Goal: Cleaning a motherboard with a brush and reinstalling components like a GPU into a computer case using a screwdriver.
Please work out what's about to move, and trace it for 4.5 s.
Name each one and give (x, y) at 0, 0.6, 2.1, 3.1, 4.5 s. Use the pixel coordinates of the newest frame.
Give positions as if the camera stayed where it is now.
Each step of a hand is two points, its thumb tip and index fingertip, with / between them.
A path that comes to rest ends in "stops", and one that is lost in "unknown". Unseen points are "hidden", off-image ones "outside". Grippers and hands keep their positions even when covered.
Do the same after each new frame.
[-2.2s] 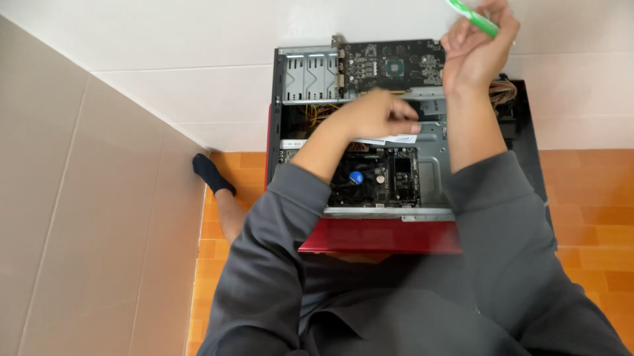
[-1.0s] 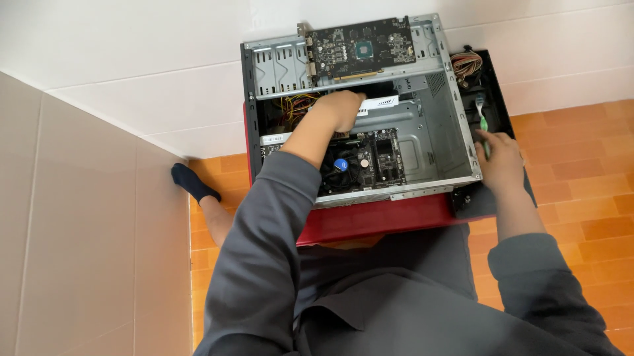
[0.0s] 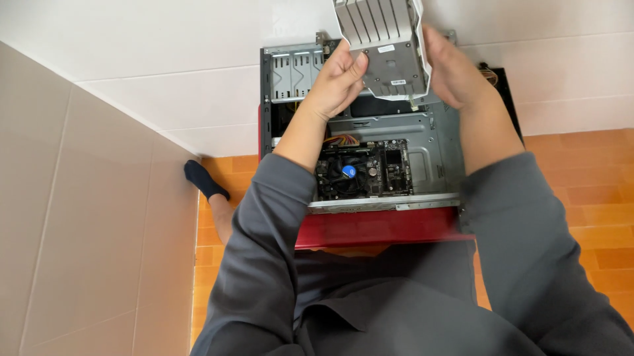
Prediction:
white GPU cooler with fans and heatsink: (381, 44) (394, 43) (450, 27) stops
left hand: (363, 58)/(372, 38) (375, 50)/(371, 18) (421, 59)/(421, 56) (422, 58)/(422, 55) (418, 62)/(415, 62)
right hand: (435, 48)/(401, 24) (412, 76)/(385, 42) (449, 17)/outside (449, 12)/outside (446, 17)/outside

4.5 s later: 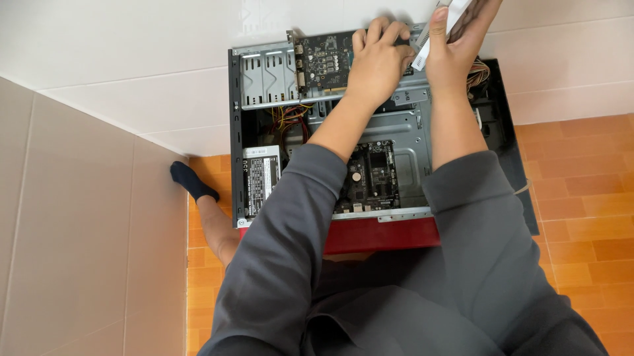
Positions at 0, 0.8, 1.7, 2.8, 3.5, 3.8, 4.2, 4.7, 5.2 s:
black graphics card circuit board: (335, 59) (335, 59) (335, 59) (340, 63) (294, 89) (294, 84) (311, 84) (320, 76) (359, 25)
white GPU cooler with fans and heatsink: (448, 24) (449, 19) (452, 18) (407, 23) (355, 45) (360, 46) (356, 41) (363, 35) (417, 2)
left hand: (409, 59)/(406, 59) (410, 57)/(405, 56) (405, 57)/(403, 56) (309, 32)/(288, 30) (310, 33)/(290, 31) (317, 38)/(291, 34) (309, 38)/(286, 22) (309, 27)/(295, 22) (314, 25)/outside
right hand: (438, 12)/outside (440, 9)/outside (442, 7)/outside (383, 37)/outside (344, 81)/(330, 31) (350, 83)/(331, 41) (339, 88)/(330, 28) (369, 71)/(348, 25) (380, 32)/(412, 12)

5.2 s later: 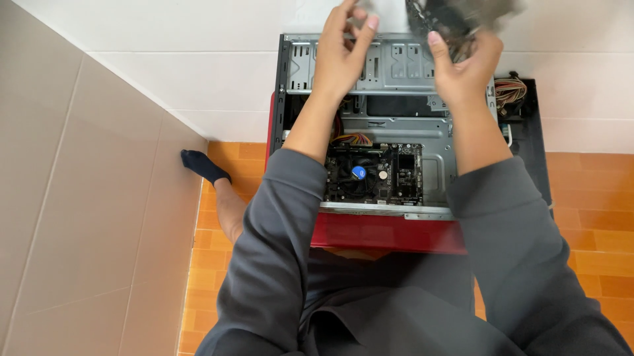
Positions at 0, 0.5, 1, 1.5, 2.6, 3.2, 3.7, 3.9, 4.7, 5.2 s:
black graphics card circuit board: (451, 20) (421, 39) (410, 39) stops
left hand: (374, 21)/outside (398, 51)/(397, 30) (388, 44)/(385, 22) (388, 43)/(380, 18) (391, 49)/(380, 22) (395, 48)/(383, 20) (396, 50)/(382, 22) (396, 49)/(382, 22) stops
right hand: (436, 37)/(473, 22) (445, 29)/(433, 22) (419, 42)/(411, 32) (420, 41)/(413, 26) (426, 37)/(413, 28) (430, 35)/(418, 23) (432, 35)/(417, 22) stops

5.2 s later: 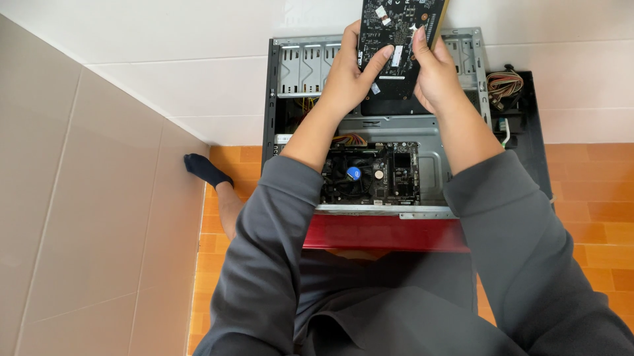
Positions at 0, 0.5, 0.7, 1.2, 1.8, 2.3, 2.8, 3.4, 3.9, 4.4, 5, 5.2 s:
black graphics card circuit board: (398, 41) (396, 42) (386, 48) (374, 49) (377, 48) (378, 49) (378, 50) (384, 50) (501, 91) (499, 132) stops
white GPU cooler with fans and heatsink: hidden hidden hidden hidden hidden hidden hidden hidden (451, 93) (458, 120) (462, 127) (459, 128)
left hand: (388, 52)/(370, 20) (382, 49)/(369, 21) (386, 46)/(363, 16) (380, 41)/(351, 22) (386, 43)/(351, 20) (387, 42)/(353, 17) (387, 43)/(347, 10) (383, 37)/(357, 9) (364, 43)/(369, 17) (464, 232)/(451, 206) (486, 245)/(487, 239) (486, 229)/(485, 227)
right hand: (423, 33)/(409, 19) (419, 35)/(407, 21) (406, 43)/(399, 26) (394, 49)/(386, 35) (398, 46)/(388, 35) (398, 47)/(390, 33) (398, 48)/(390, 34) (406, 43)/(399, 29) (543, 78)/(504, 74) (531, 131)/(506, 116) (541, 135)/(516, 115) (535, 137)/(512, 115)

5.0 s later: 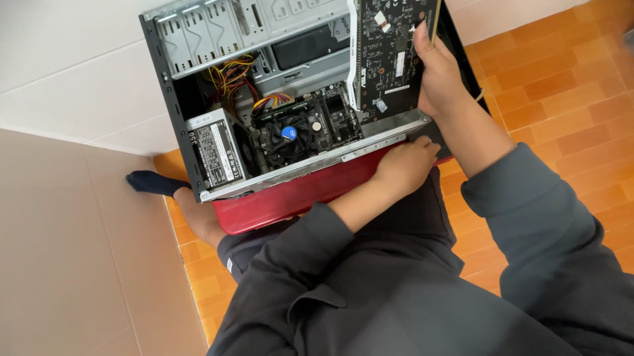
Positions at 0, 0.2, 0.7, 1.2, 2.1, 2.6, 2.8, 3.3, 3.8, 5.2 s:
black graphics card circuit board: (393, 44) (390, 46) (391, 48) (390, 46) (390, 44) (391, 45) (393, 45) (392, 41) (394, 25) outside
white GPU cooler with fans and heatsink: (354, 51) (351, 53) (352, 53) (350, 53) (349, 50) (351, 52) (352, 52) (350, 46) (356, 27) hidden
left hand: (429, 159)/(429, 152) (427, 143)/(426, 141) (428, 145)/(425, 148) (428, 146)/(429, 141) (435, 184)/(435, 180) (440, 149)/(427, 145) (446, 151)/(421, 133) (443, 146)/(423, 129) (437, 154)/(426, 151) outside
right hand: (424, 29)/(399, 18) (420, 33)/(395, 20) (422, 33)/(397, 24) (421, 33)/(397, 23) (423, 29)/(396, 20) (425, 30)/(398, 22) (426, 33)/(401, 23) (421, 34)/(396, 22) (418, 30)/(396, 22) outside

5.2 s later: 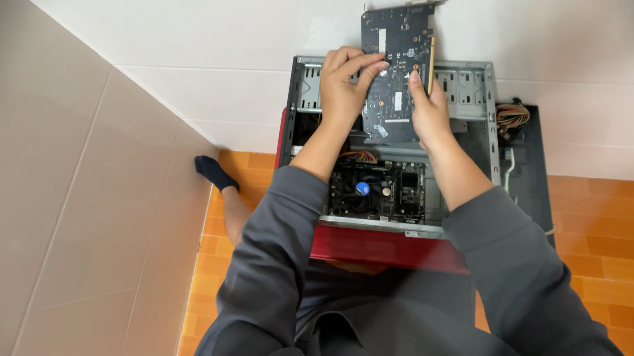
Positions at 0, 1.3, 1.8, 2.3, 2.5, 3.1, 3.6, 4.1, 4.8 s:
black graphics card circuit board: (396, 72) (382, 82) stops
small metal screw: (386, 60) (402, 78) (401, 76) (399, 76) (397, 76) (401, 71) stops
left hand: (385, 64)/(383, 58) (403, 82)/(399, 74) (403, 81)/(393, 76) (402, 82)/(392, 76) (399, 80)/(393, 73) (404, 78)/(395, 68) (402, 80)/(401, 72) (403, 79)/(393, 73) (405, 80)/(399, 74)
right hand: (417, 76)/(409, 71) (397, 90)/(396, 77) (395, 92)/(395, 79) (384, 103)/(391, 83) (382, 103)/(390, 85) (386, 100)/(393, 80) (386, 100)/(392, 81) (385, 103)/(392, 83) (400, 91)/(392, 84)

